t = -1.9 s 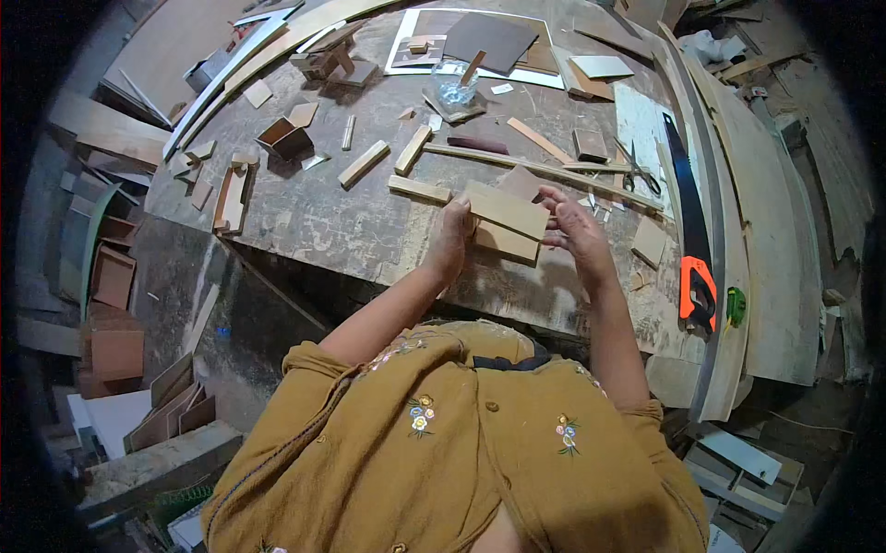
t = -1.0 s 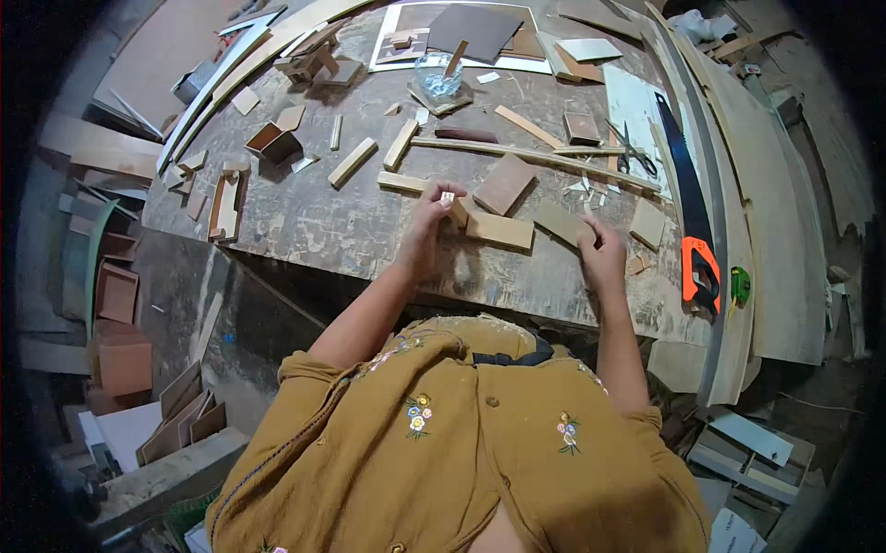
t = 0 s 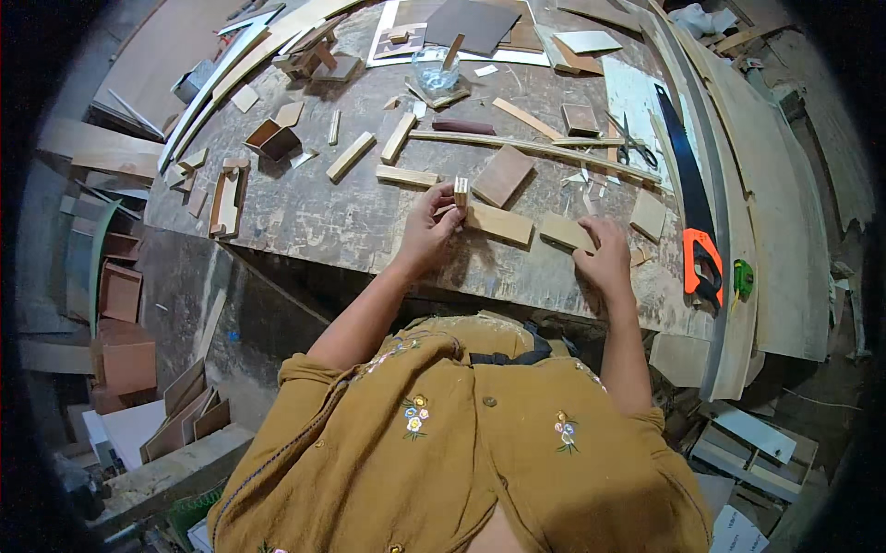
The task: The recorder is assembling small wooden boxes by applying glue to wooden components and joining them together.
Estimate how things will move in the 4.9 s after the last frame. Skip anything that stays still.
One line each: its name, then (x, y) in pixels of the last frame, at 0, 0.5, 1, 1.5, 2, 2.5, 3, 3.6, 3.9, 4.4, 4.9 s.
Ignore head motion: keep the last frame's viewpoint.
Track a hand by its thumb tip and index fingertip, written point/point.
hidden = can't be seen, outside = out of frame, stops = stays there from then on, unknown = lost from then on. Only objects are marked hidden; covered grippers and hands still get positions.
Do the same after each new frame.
flat wooden block: (566, 232) (567, 229) (569, 211) (577, 212) stops
flat wooden block: (498, 224) (498, 224) (498, 224) (499, 224) (500, 225) (502, 222) (502, 225) (500, 223) (492, 216) (476, 189) (475, 191)
short plywood stick: (461, 195) (461, 197) (460, 198) (460, 195) (461, 199) (463, 204) (475, 205) (475, 190) (470, 188) (449, 167) (449, 175)
short plywood stick: (407, 177) (407, 177) (407, 177) (407, 177) (407, 177) (407, 177) (407, 177) (407, 177) (407, 177) (392, 168) (391, 165)
left hand: (459, 211)/(459, 188) (459, 213)/(459, 188) (458, 215)/(460, 191) (458, 214)/(460, 190) (458, 216)/(460, 195) (461, 221)/(467, 199) (470, 219)/(477, 201) (474, 204)/(480, 193) (465, 203)/(470, 192) (442, 180)/(449, 166) (442, 188)/(448, 168)
right hand: (580, 249)/(584, 222) (580, 248)/(586, 220) (577, 231)/(588, 205) (525, 243)/(528, 215) (521, 247)/(528, 216) (525, 240)/(534, 213) (522, 248)/(538, 219) (525, 246)/(538, 221) (516, 242)/(532, 215) (496, 217)/(509, 187) (494, 217)/(507, 190)

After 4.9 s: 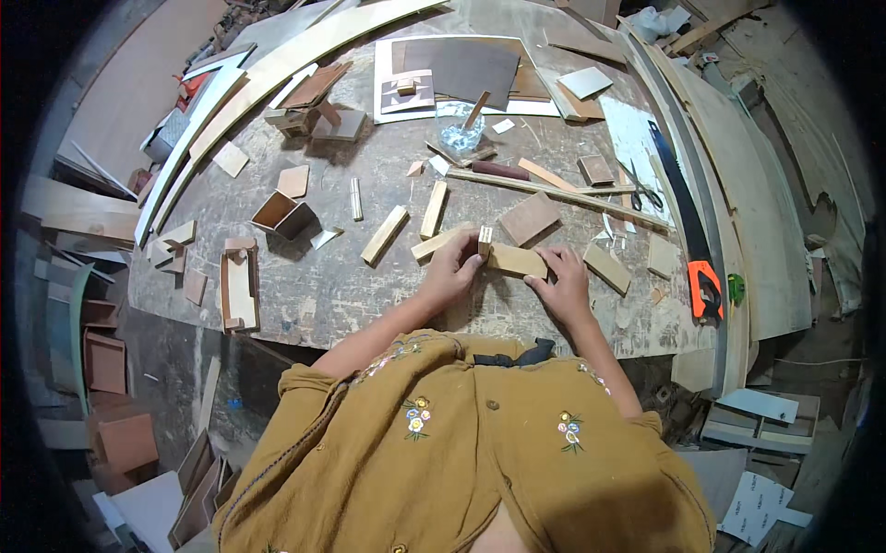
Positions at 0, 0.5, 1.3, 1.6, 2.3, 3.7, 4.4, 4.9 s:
flat wooden block: (606, 268) (606, 268) (606, 268) (606, 268) (606, 268) (606, 268) (601, 264) (592, 253)
left hand: (479, 258)/(482, 235) (481, 257)/(482, 236) (466, 270)/(475, 210) (468, 268)/(474, 209) (472, 268)/(475, 208) (468, 273)/(475, 212) (472, 270)/(479, 220) (477, 268)/(485, 223)
right hand: (530, 280)/(540, 252) (528, 279)/(539, 250) (529, 281)/(539, 253) (532, 282)/(541, 254) (532, 280)/(541, 254) (524, 286)/(537, 253) (597, 283)/(612, 254) (580, 242)/(582, 239)

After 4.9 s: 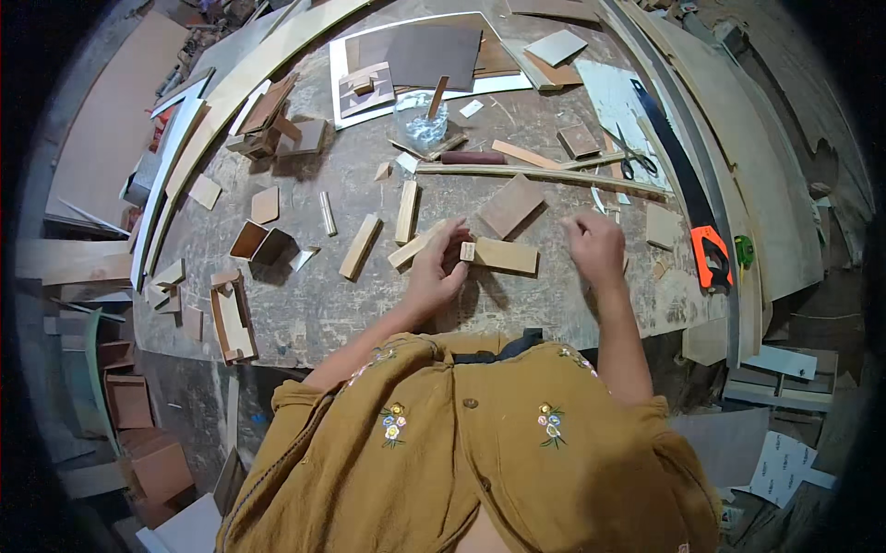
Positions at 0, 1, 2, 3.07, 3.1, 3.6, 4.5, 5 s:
flat wooden block: (581, 235) (508, 252) (574, 226) stops
flat wooden block: (505, 256) (505, 256) (505, 256) (505, 256) (505, 256) (488, 250) (485, 238) (452, 253)
short plywood stick: (468, 252) (469, 249) (472, 244) (454, 241) (444, 237) (428, 209) (386, 199) (386, 199)
short plywood stick: (407, 212) (407, 212) (407, 212) (414, 179) (415, 175) stops
left hand: (461, 265)/(463, 218) (462, 263)/(468, 227) (465, 260)/(470, 234) (461, 258)/(465, 242) (458, 257)/(462, 243) (435, 243)/(418, 211) (417, 179)/(411, 160) (450, 205)/(453, 190)
right hand: (567, 223)/(570, 219) (529, 272)/(523, 231) (583, 240)/(590, 212) (441, 185)/(429, 171) (446, 176)/(439, 160) (496, 271)/(491, 233) (479, 255)/(487, 227) (460, 185)/(458, 166)

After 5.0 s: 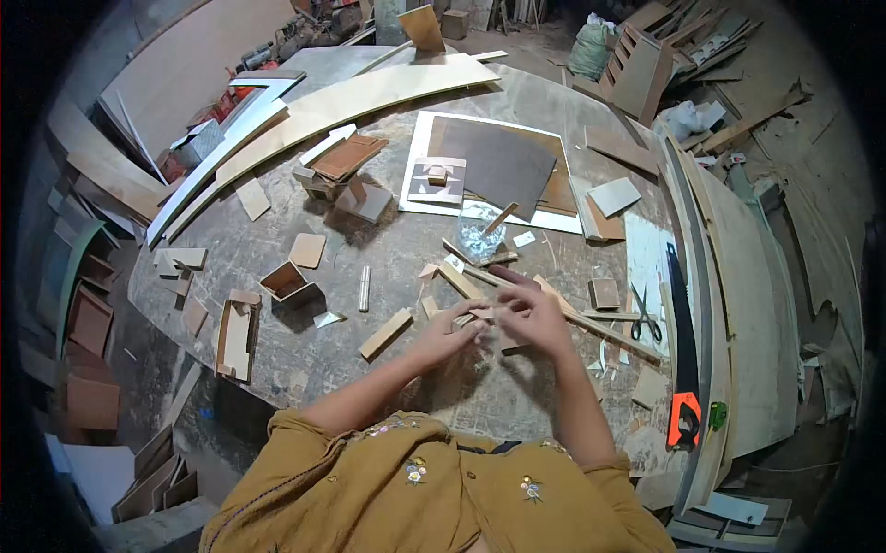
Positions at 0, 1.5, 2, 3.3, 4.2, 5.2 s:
clear plastic glue cup: (480, 232) (455, 343) (460, 339) (454, 346) (453, 359) (457, 358)
thin wooden glue spreader: (500, 218) (487, 360) (499, 331) (489, 335) (488, 351) (492, 350)
left hand: (481, 325)/(487, 310) (428, 307)/(460, 305) (434, 297)/(466, 303) (437, 308)/(457, 310) (452, 317)/(472, 326) (454, 316)/(469, 322)
right hand: (497, 311)/(500, 290) (492, 354)/(493, 347) (506, 322)/(518, 301) (464, 395)/(458, 372) (469, 379)/(458, 369) (466, 397)/(448, 369)

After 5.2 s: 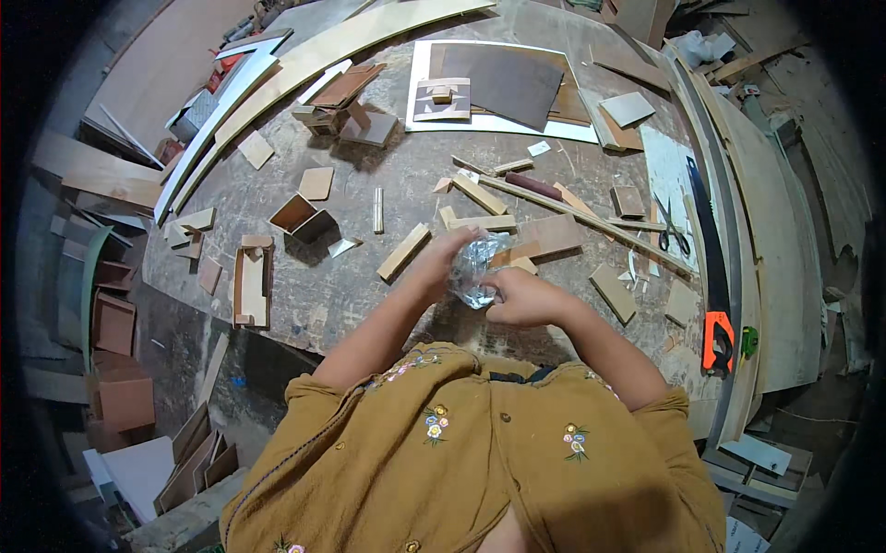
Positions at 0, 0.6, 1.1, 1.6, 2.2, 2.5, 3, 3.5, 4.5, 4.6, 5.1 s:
flat wooden block: (521, 268) (521, 268) (498, 283) (503, 291) (502, 294) (502, 294) (502, 294) (504, 293) (533, 275) stops
short plywood stick: (448, 218) (448, 218) (448, 218) (463, 247) (492, 256) (499, 261) (497, 258) (450, 252) (465, 272) stops
clear plastic glue cup: (478, 270) (421, 184) (431, 187) stops
thin wooden glue spreader: (514, 253) (435, 156) (399, 193) stops
left hand: (471, 229)/(488, 236) (393, 162)/(412, 166) (415, 215)/(415, 197) (467, 260)/(480, 243) (498, 264)/(496, 244) (504, 269)/(502, 252) (498, 271)/(498, 243) (450, 257)/(458, 244) (473, 285)/(475, 260) stops
right hand: (491, 313)/(470, 286) (535, 283)/(529, 260) (526, 293)/(507, 249) (532, 298)/(519, 252) (513, 278)/(508, 249) (518, 268)/(515, 249) (502, 280)/(516, 247) (530, 306)/(520, 270) (554, 299)/(546, 258) stops

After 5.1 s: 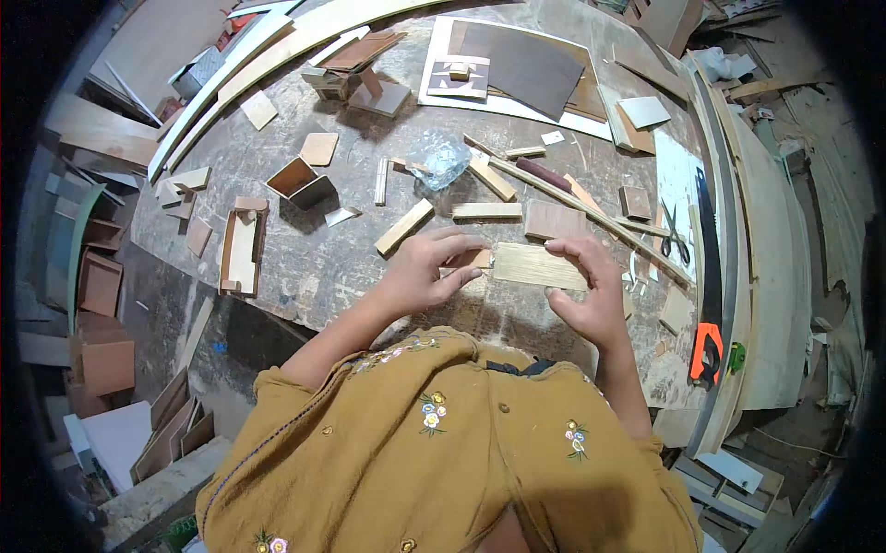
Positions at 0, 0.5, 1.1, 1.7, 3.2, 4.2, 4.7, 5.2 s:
flat wooden block: (540, 267) (550, 269) (530, 275) (525, 275) (533, 254) (558, 241) (558, 249) (547, 259)
short plywood stick: (469, 259) (474, 266) (467, 255) (470, 250) (479, 240) (519, 241) (505, 240) (496, 242)
left hand: (477, 274)/(481, 246) (484, 275)/(488, 254) (462, 264)/(478, 234) (473, 262)/(474, 237) (478, 242)/(485, 227) (517, 248)/(524, 230) (508, 232)/(518, 220) (486, 214)/(497, 212)
right hand: (559, 289)/(555, 248) (564, 291)/(569, 250) (538, 293)/(546, 240) (523, 295)/(535, 240) (527, 276)/(538, 237) (557, 258)/(568, 220) (563, 262)/(564, 238) (549, 272)/(553, 245)

